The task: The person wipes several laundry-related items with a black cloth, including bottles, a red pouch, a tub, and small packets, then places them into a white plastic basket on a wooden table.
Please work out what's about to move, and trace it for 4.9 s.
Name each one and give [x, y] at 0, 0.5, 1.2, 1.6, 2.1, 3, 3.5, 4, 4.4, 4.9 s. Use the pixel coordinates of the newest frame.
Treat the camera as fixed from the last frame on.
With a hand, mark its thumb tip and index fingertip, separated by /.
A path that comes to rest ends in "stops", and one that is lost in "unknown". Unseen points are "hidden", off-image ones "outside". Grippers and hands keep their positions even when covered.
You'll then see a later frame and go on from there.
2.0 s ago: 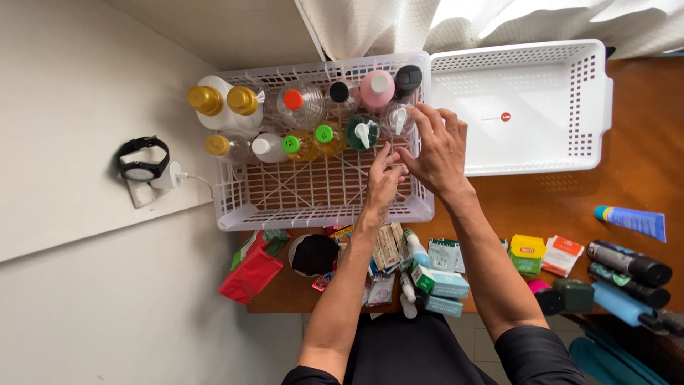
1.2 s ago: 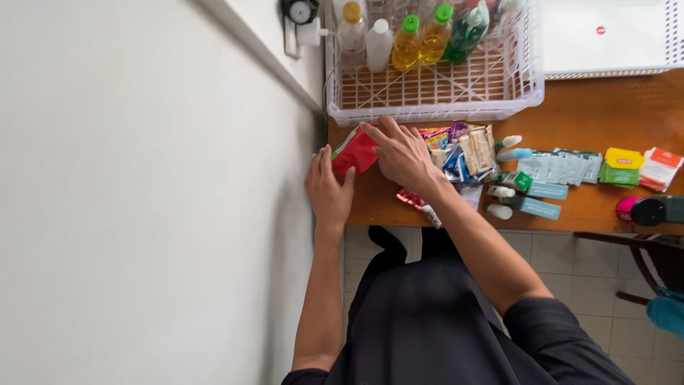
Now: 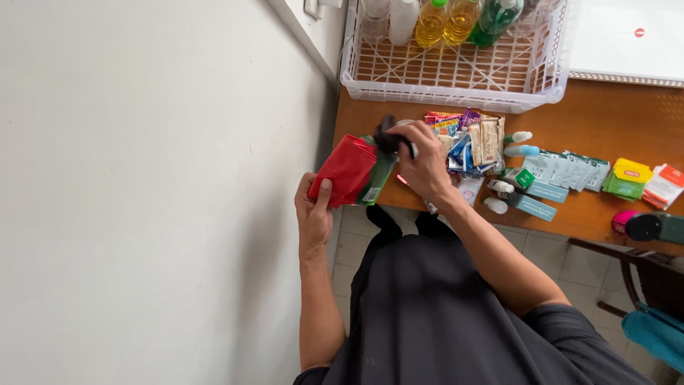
red and green refill pouch: [353, 171] [369, 182] [373, 176] [373, 184] [361, 180] [360, 181] [360, 183] [349, 171] [354, 165] [344, 159]
black cloth: [389, 136] [396, 164] [393, 148] [400, 136] [382, 173] [401, 153] [392, 156] [421, 175] [373, 213] [376, 206]
left hand: [325, 181]/[329, 189] [365, 195]/[360, 187] [366, 205]/[371, 189] [364, 192]/[360, 197] [332, 185]/[356, 173] [338, 184]/[351, 167] [332, 180]/[353, 168] [312, 181]/[331, 162] [314, 178]/[337, 162] [317, 178]/[337, 163]
right hand: [406, 142]/[396, 127] [385, 180]/[386, 165] [414, 169]/[393, 169] [418, 168]/[397, 159] [414, 209]/[384, 197] [417, 191]/[408, 160] [407, 170]/[395, 151] [431, 189]/[427, 172] [387, 217]/[373, 200] [381, 220]/[368, 201]

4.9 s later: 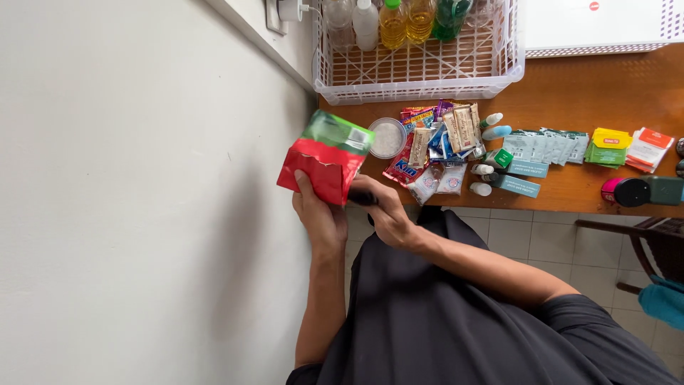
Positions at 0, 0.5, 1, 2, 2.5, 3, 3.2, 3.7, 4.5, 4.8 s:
red and green refill pouch: [326, 156] [328, 155] [337, 177] [342, 171] [369, 191] [367, 163] [342, 148] [385, 171] [354, 148] [357, 158]
black cloth: [362, 197] [354, 174] [355, 147] [368, 172] [376, 171] [402, 138] [367, 191] [398, 139] [381, 180] [403, 150]
left hand: [296, 173]/[315, 158] [318, 173]/[333, 160] [315, 175]/[333, 165] [333, 179]/[335, 178] [371, 178]/[365, 167] [358, 161]/[362, 166] [343, 156]/[347, 155] [377, 186]/[374, 170] [349, 158]/[346, 150] [355, 163]/[352, 154]
right hand: [363, 206]/[346, 188] [380, 197]/[354, 179] [382, 169]/[346, 147] [384, 183]/[359, 153] [394, 172]/[361, 162] [419, 151]/[400, 113] [389, 213]/[360, 181] [411, 138]/[390, 137] [395, 204]/[375, 183] [414, 137]/[392, 131]

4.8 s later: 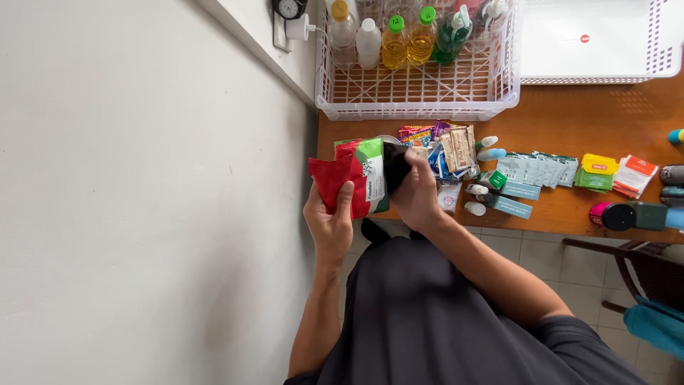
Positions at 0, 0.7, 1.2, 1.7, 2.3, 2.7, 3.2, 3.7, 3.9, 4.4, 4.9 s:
red and green refill pouch: [351, 176] [346, 174] [322, 169] [349, 191] [342, 189] [311, 170] [298, 172] [337, 154] [362, 126] [372, 31] [364, 46]
black cloth: [395, 168] [367, 157] [360, 183] [387, 182] [392, 158] [369, 187] [377, 153] [387, 141] stops
left hand: [348, 182]/[346, 172] [350, 176]/[346, 172] [331, 167]/[342, 169] [328, 175]/[339, 171] [325, 178]/[334, 182] [277, 177]/[293, 172] [277, 171]/[290, 175] [328, 147]/[332, 147] [358, 125]/[360, 121] [341, 49]/[327, 36] [362, 61]/[347, 61]
right hand: [407, 156]/[386, 149] [372, 155]/[363, 140] [363, 201]/[351, 167] [376, 182]/[371, 170] [396, 157]/[389, 145] [369, 179]/[364, 167] [378, 173]/[372, 146] [376, 135]/[381, 98] [376, 108]/[377, 95] [389, 35]/[391, 27] [379, 38]/[380, 32]

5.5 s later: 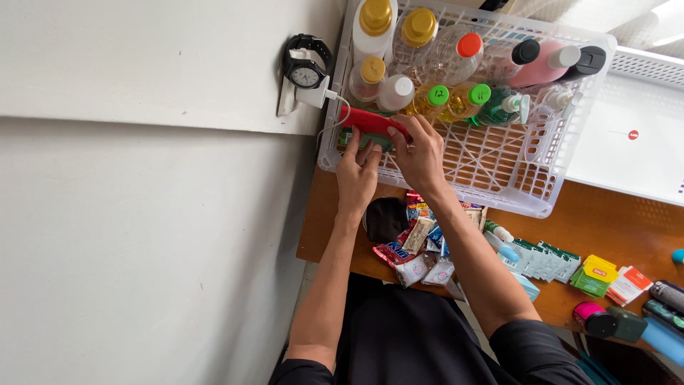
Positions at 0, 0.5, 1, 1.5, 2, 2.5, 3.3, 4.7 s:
red and green refill pouch: [374, 128] [370, 144] stops
black cloth: [386, 219] [386, 219] [377, 221] [420, 249] [332, 302] [309, 363] [362, 376] [386, 354]
clear round tub of white powder: [375, 232] [375, 232] [375, 232] [364, 229] [340, 323] [333, 354] [358, 383] outside
left hand: [378, 149]/[356, 126] [361, 177]/[353, 158] [362, 223]/[361, 219] [351, 222]/[344, 228] [310, 282]/[328, 262] [293, 302]/[318, 280] [312, 322]/[337, 315] [316, 358]/[334, 317]
right hand: [390, 127]/[394, 116] [397, 161]/[419, 139] [367, 243]/[382, 221] [417, 257]/[426, 251] [333, 333]/[334, 324] outside outside [357, 380]/[375, 350]

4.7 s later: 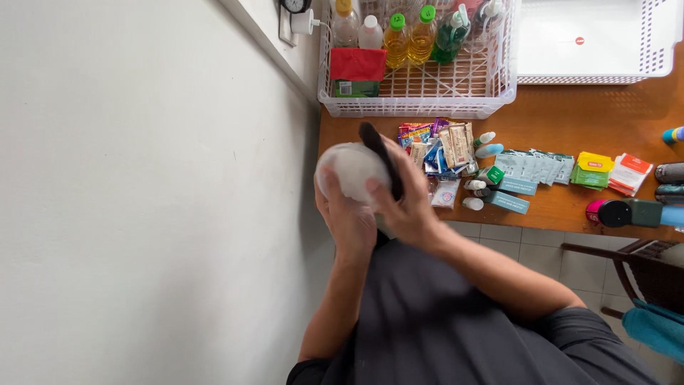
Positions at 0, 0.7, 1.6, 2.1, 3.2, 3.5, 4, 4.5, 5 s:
black cloth: [382, 156] [384, 162] [369, 162] [374, 152] [368, 153] [383, 150] [380, 150] [378, 151] [388, 152]
left hand: [326, 172]/[338, 155] [331, 158]/[343, 139] [314, 165]/[322, 153] [327, 168]/[324, 155] [315, 165]/[328, 153] [340, 162]/[333, 144] [329, 163]/[339, 162] [333, 168]/[336, 166] [332, 166]/[342, 148]
right hand: [361, 178]/[367, 137] [401, 179]/[396, 168] [351, 182]/[364, 142] [357, 172]/[369, 129] [349, 175]/[355, 139] [366, 171]/[367, 136] [397, 151]/[372, 151] [369, 158]/[363, 135] [373, 157]/[367, 158]

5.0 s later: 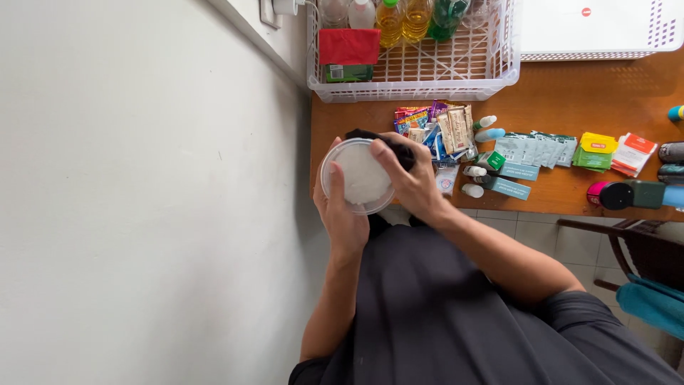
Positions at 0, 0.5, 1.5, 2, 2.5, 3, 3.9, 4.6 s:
black cloth: [389, 148] [322, 177] [384, 161] [360, 156] [359, 164] [353, 170] [355, 139] [342, 114]
clear round tub of white powder: [359, 175] [349, 163] [334, 183] [335, 180] [332, 185] [319, 171] [313, 177] [394, 90]
left hand: [330, 165]/[340, 143] [299, 171]/[337, 155] [288, 179]/[320, 157] [301, 188]/[313, 176] [302, 185]/[313, 168] [287, 176]/[300, 159] [281, 171]/[297, 169] [363, 69]/[380, 72]
right hand: [374, 154]/[367, 153] [336, 206]/[329, 182] [387, 173]/[375, 160] [347, 173]/[349, 141] [335, 184]/[337, 160] [349, 182]/[346, 150] [364, 155]/[356, 140] [411, 90]/[411, 86]

